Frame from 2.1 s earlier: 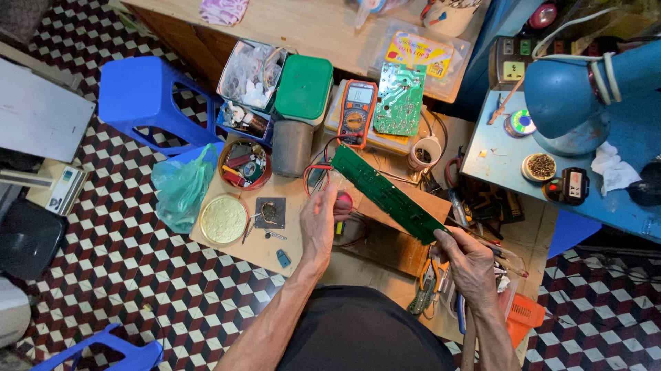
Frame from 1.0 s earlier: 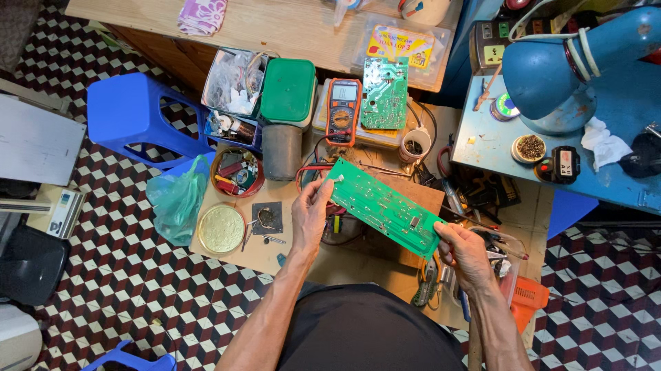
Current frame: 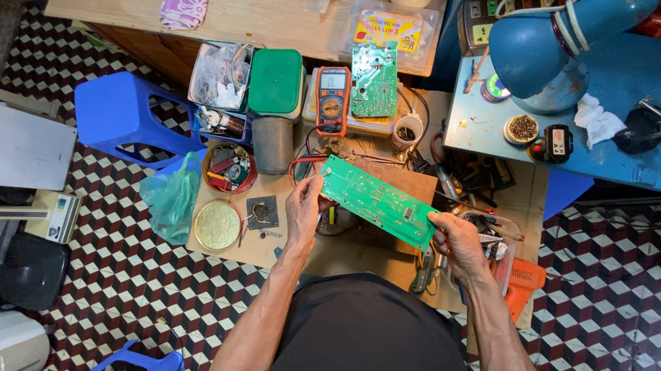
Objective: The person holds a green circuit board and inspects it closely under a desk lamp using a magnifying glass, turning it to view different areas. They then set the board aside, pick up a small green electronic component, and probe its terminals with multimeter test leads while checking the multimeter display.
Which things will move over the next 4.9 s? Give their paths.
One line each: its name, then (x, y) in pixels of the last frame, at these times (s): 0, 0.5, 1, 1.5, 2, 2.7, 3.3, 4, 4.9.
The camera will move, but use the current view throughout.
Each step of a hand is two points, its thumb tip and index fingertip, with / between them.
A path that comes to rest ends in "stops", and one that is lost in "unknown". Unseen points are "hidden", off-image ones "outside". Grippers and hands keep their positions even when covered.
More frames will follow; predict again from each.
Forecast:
long green circuit board with tan component side: (378, 202) (376, 203) (378, 190) (401, 215) (383, 189) (426, 187) (430, 190) (436, 185) (440, 181)
black magnifying glass on a stand: hidden hidden outside outside outside (579, 155) (472, 102) (470, 109) (474, 105)
left hand: (316, 176)/(327, 175) (314, 178)/(325, 179) (319, 185)/(329, 187) (405, 217)/(415, 217) (382, 174)/(392, 179) (427, 151)/(439, 159) (433, 151)/(442, 159) (436, 154)/(447, 157) (444, 158)/(454, 157)
right hand: (433, 216)/(437, 228) (430, 214)/(435, 227) (419, 189)/(422, 185) (443, 179)/(443, 175) outside (543, 222)/(534, 218) (458, 182)/(466, 162) (448, 188)/(454, 173) (452, 188)/(465, 166)

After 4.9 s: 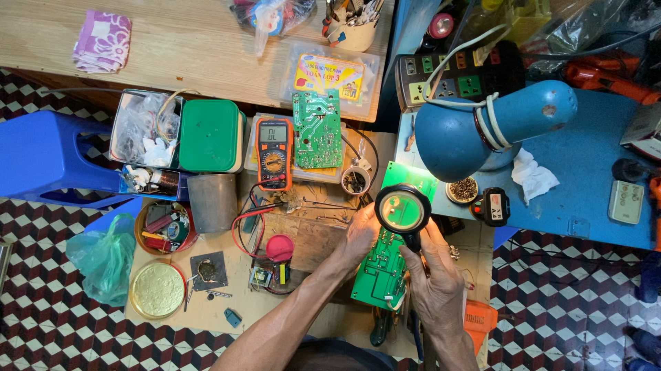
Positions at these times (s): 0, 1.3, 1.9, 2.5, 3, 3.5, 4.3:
long green circuit board with tan component side: (390, 239) (370, 247) (350, 248) (375, 214) (380, 203) (391, 181) (398, 167)
black magnifying glass on a stand: (402, 210) (428, 225) (418, 245) (471, 275) (453, 275) (417, 243) (410, 225)
left hand: (393, 215)/(403, 212) (394, 211)/(389, 208) (378, 270)/(372, 256) (371, 264)/(359, 244) (384, 233)/(393, 225) (402, 218)/(406, 199) (399, 211)/(402, 196)
right hand: (402, 252)/(413, 227) (423, 268)/(435, 240) (409, 279)/(405, 276) (421, 263)/(411, 257) (436, 282)/(440, 294) (418, 268)/(423, 255) (406, 255)/(418, 242)

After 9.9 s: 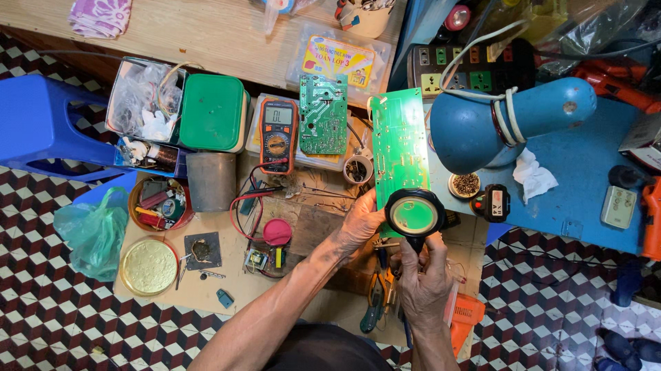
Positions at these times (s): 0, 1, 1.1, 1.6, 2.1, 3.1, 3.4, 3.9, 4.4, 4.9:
long green circuit board with tan component side: (401, 161) (382, 167) (382, 169) (380, 165) (378, 174) (320, 231) (324, 233) (341, 236) (332, 135) (325, 121)
black magnifying glass on a stand: (414, 214) (654, 213) (653, 201) (647, 195) (632, 196) (600, 198) stops
left hand: (399, 204)/(404, 192) (383, 206)/(388, 194) (381, 207)/(388, 194) (380, 208)/(387, 194) (376, 215)/(384, 206) (334, 245)/(346, 237) (329, 251)/(337, 241) (309, 245)/(320, 234) (316, 129)/(316, 118) (313, 106)/(314, 92)
right hand: (404, 246)/(415, 240) outside/(647, 227) outside/(641, 205) outside/(641, 180) unknown

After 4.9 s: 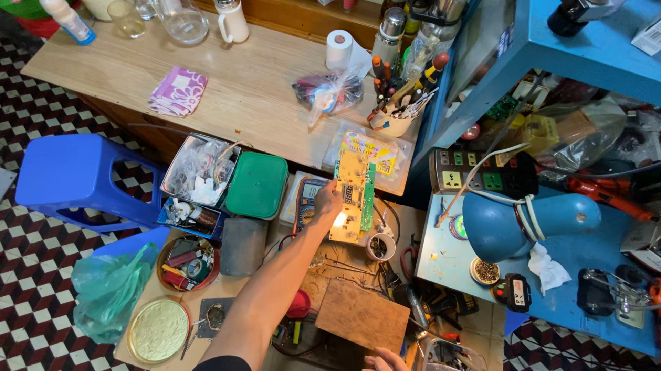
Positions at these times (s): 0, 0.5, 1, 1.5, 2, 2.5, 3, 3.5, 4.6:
small green transformer with yellow tape: (293, 332) (293, 332) (293, 332) (294, 329) (295, 327) (294, 331) (347, 355) outside outside
left hand: (340, 182)/(342, 170) (258, 258)/(277, 273) (265, 314)/(264, 295) (321, 295)/(318, 301) (294, 334)/(302, 304) (300, 338)/(295, 312) outside/(353, 341) outside/(375, 360) outside
right hand: (370, 337)/(375, 330) (383, 348)/(386, 338) (370, 351)/(380, 325) outside outside outside/(344, 363) (357, 351)/(354, 331) outside/(376, 360) outside

